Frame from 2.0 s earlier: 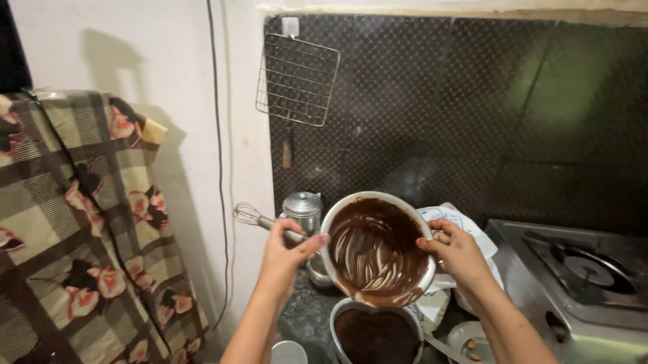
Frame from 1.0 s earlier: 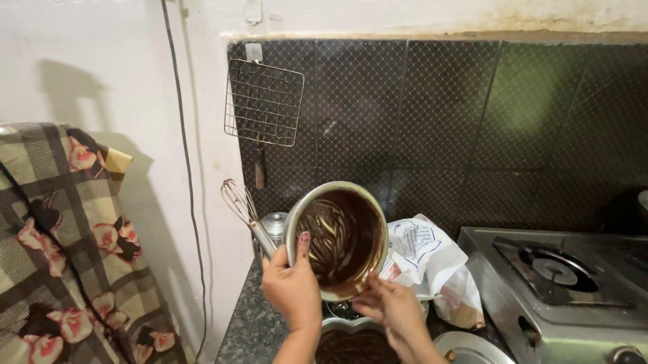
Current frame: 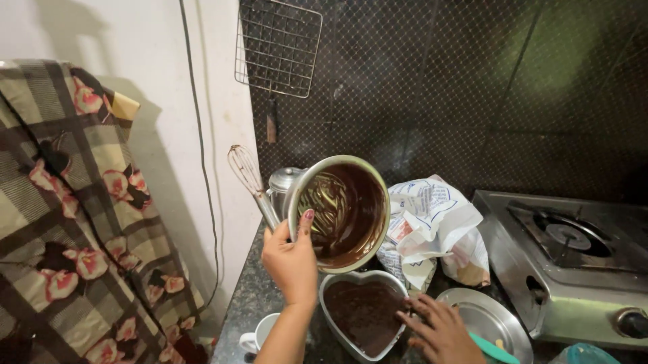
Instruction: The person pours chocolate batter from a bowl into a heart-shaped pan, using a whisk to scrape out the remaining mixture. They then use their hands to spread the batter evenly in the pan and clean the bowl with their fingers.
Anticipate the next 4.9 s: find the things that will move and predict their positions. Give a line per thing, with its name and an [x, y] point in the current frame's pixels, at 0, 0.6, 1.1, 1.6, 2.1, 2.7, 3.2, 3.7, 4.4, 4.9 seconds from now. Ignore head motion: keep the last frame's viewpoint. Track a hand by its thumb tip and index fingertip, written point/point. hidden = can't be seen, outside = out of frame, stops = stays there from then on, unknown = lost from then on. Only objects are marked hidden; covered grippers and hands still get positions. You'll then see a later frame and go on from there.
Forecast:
steel mixing bowl: [337, 213] [351, 221] [363, 225] [402, 187] [371, 187] [364, 208] [367, 220] [370, 225] [373, 215] [348, 211]
metal whisk: [260, 195] [277, 190] [315, 155] [356, 115] [330, 127] [316, 149] [319, 160] [317, 161] [316, 154] [281, 168]
left hand: [311, 213]/[302, 222] [324, 216]/[310, 236] [341, 202]/[334, 202] [374, 184]/[369, 185] [346, 184]/[343, 181] [340, 201]/[336, 199] [344, 207]/[338, 209] [346, 206]/[339, 209] [347, 197]/[341, 196] [321, 191]/[310, 194]
right hand: [411, 341]/[402, 312] [394, 307]/[405, 269] [406, 229]/[377, 201] [353, 261]/[351, 230] [395, 250]/[376, 256] [376, 356]/[367, 316] [408, 343]/[396, 335] [406, 291]/[397, 278] [368, 289]/[354, 244] [376, 335]/[376, 302]

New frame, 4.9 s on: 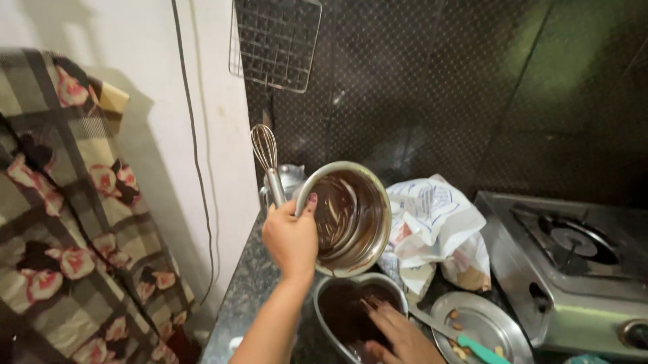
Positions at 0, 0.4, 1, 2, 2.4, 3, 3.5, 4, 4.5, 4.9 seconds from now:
steel mixing bowl: [342, 218] [350, 231] [356, 231] [376, 212] [368, 219] [326, 223] [334, 234] [331, 242] [341, 246] [342, 254]
metal whisk: [272, 172] [279, 184] [276, 196] [315, 119] [316, 150] [257, 162] [263, 173] [260, 181] [272, 182] [273, 187]
left hand: [314, 197]/[302, 200] [321, 210]/[311, 215] [322, 214]/[311, 230] [328, 197]/[328, 198] [334, 212]/[333, 214] [291, 206]/[289, 203] [300, 219]/[296, 216] [298, 226]/[294, 220] [309, 230]/[304, 225] [309, 236]/[304, 230]
right hand: [369, 344]/[370, 309] [406, 357]/[390, 338] [391, 288]/[391, 256] [372, 263]/[360, 241] [333, 283]/[335, 254] [374, 291]/[368, 300] [376, 316]/[372, 306] [361, 329]/[361, 297] [405, 354]/[399, 339] [377, 318]/[379, 293]

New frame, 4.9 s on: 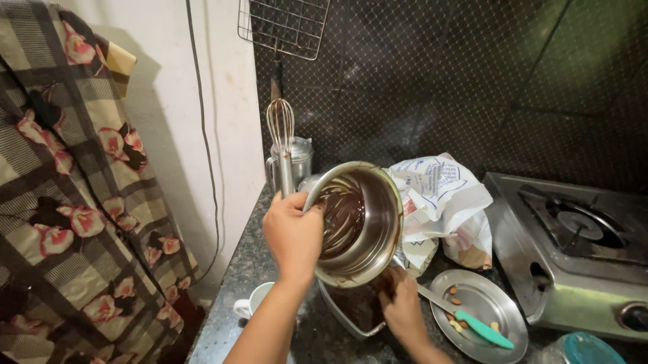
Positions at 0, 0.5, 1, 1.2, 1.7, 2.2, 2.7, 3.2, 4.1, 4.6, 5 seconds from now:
steel mixing bowl: [352, 223] [348, 223] [347, 226] [348, 225] [352, 227] [351, 229] [340, 227] [350, 229] [348, 230] [374, 189] [348, 191]
metal whisk: [285, 153] [279, 154] [277, 157] [278, 157] [283, 158] [281, 160] [267, 160] [279, 160] [272, 167] [324, 114] [289, 127]
left hand: [320, 204]/[315, 198] [315, 206]/[311, 198] [313, 209]/[309, 201] [313, 208]/[309, 202] [318, 209]/[314, 200] [317, 211]/[313, 202] [306, 210]/[301, 200] [315, 212]/[311, 201] [311, 211]/[304, 202] [346, 188]/[345, 183] [315, 189]/[315, 179]
right hand: [382, 291]/[385, 268] [412, 340]/[405, 309] [417, 288]/[406, 290] [422, 287]/[415, 281] [414, 316]/[406, 307] [404, 319]/[391, 327] [390, 347]/[382, 311] [389, 359]/[386, 310] [403, 305]/[397, 273] [415, 221]/[397, 192] [372, 273]/[369, 245]

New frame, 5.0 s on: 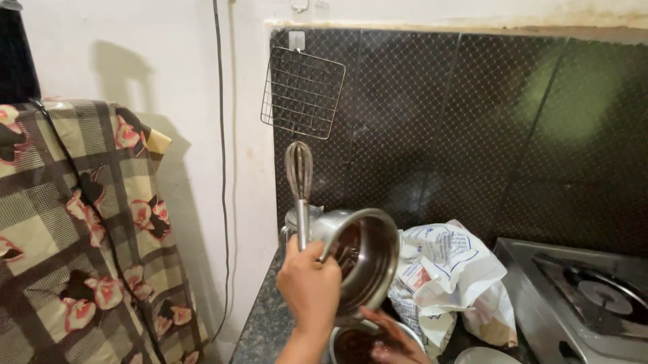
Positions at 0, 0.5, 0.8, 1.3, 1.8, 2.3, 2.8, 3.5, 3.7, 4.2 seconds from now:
steel mixing bowl: [355, 261] [346, 278] [369, 299] [346, 279] [346, 276] [364, 292] [396, 254] [358, 255] [351, 261] [366, 288]
metal whisk: [302, 202] [288, 214] [312, 215] [272, 227] [265, 231] [295, 213] [339, 168] [300, 193] [283, 203] [294, 232]
left hand: [325, 259]/[324, 249] [317, 258]/[314, 261] [335, 261]/[333, 264] [311, 256]/[303, 255] [308, 259]/[301, 260] [324, 288]/[312, 282] [358, 244]/[357, 244] [326, 252]/[325, 251] [315, 254]/[312, 258] [334, 271]/[324, 270]
right hand: [383, 342]/[379, 311] outside/[427, 352] [429, 324]/[416, 271] outside/[383, 328] [409, 328]/[408, 283] [411, 289]/[403, 276] [394, 301]/[394, 273] [382, 361]/[371, 341] outside/[391, 357] [433, 342]/[433, 315]

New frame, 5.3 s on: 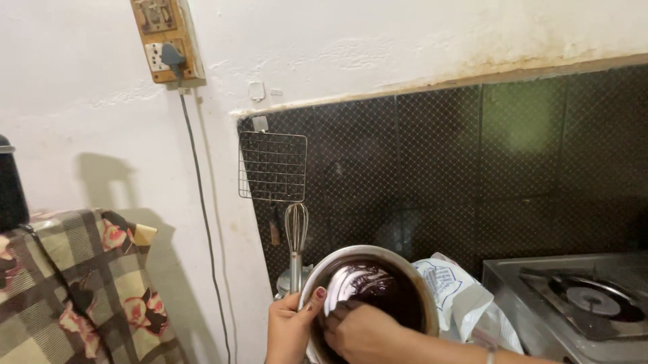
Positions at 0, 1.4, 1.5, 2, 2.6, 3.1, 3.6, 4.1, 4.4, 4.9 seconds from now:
steel mixing bowl: [369, 306] [369, 280] [369, 281] [372, 284] [388, 277] [402, 299] [376, 327] [356, 341] [357, 345] [352, 345]
metal whisk: [296, 255] [286, 238] [288, 234] [295, 231] [373, 238] [362, 264] [331, 285] [306, 295] [304, 296] [289, 298]
left hand: [321, 292]/[320, 309] [338, 275]/[327, 279] [340, 272]/[328, 278] [345, 274]/[333, 276] [381, 307]/[379, 301] [385, 316]/[379, 322] [357, 329]/[354, 335] [338, 330]/[332, 339] [339, 331]/[331, 340] [330, 333]/[323, 346]
right hand: [339, 346]/[336, 335] [362, 332]/[347, 313] [369, 300]/[369, 296] [375, 251]/[365, 239] [380, 280]/[373, 273] [396, 296]/[374, 315] outside outside outside outside

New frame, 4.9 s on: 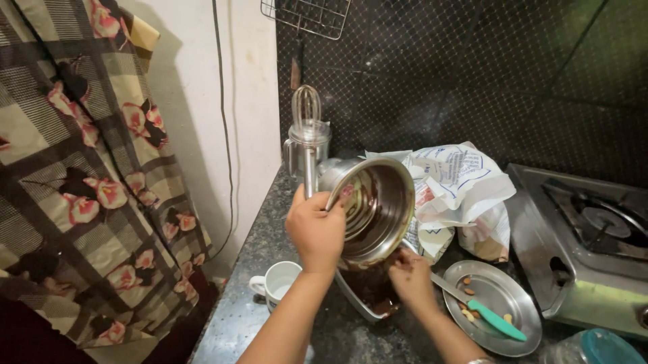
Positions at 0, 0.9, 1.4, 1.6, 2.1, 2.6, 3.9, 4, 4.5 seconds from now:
steel mixing bowl: [368, 211] [360, 206] [359, 206] [362, 205] [371, 205] [374, 211] [418, 198] [425, 194] [446, 176]
metal whisk: [309, 149] [292, 147] [286, 149] [291, 147] [298, 147] [300, 152] [352, 106] [358, 95] [378, 55]
left hand: [347, 195]/[336, 206] [336, 188]/[326, 199] [333, 186]/[323, 194] [336, 185]/[327, 192] [343, 186]/[334, 192] [342, 188]/[333, 205] [383, 144]/[355, 182] [393, 142]/[375, 165] [409, 126]/[409, 127]
right hand: [393, 266]/[391, 254] [428, 276]/[419, 283] [395, 287]/[395, 259] [427, 289]/[413, 261] [393, 333]/[378, 298] [419, 329]/[425, 293] [398, 222]/[379, 213] [406, 196]/[385, 174] [406, 157]/[403, 146]

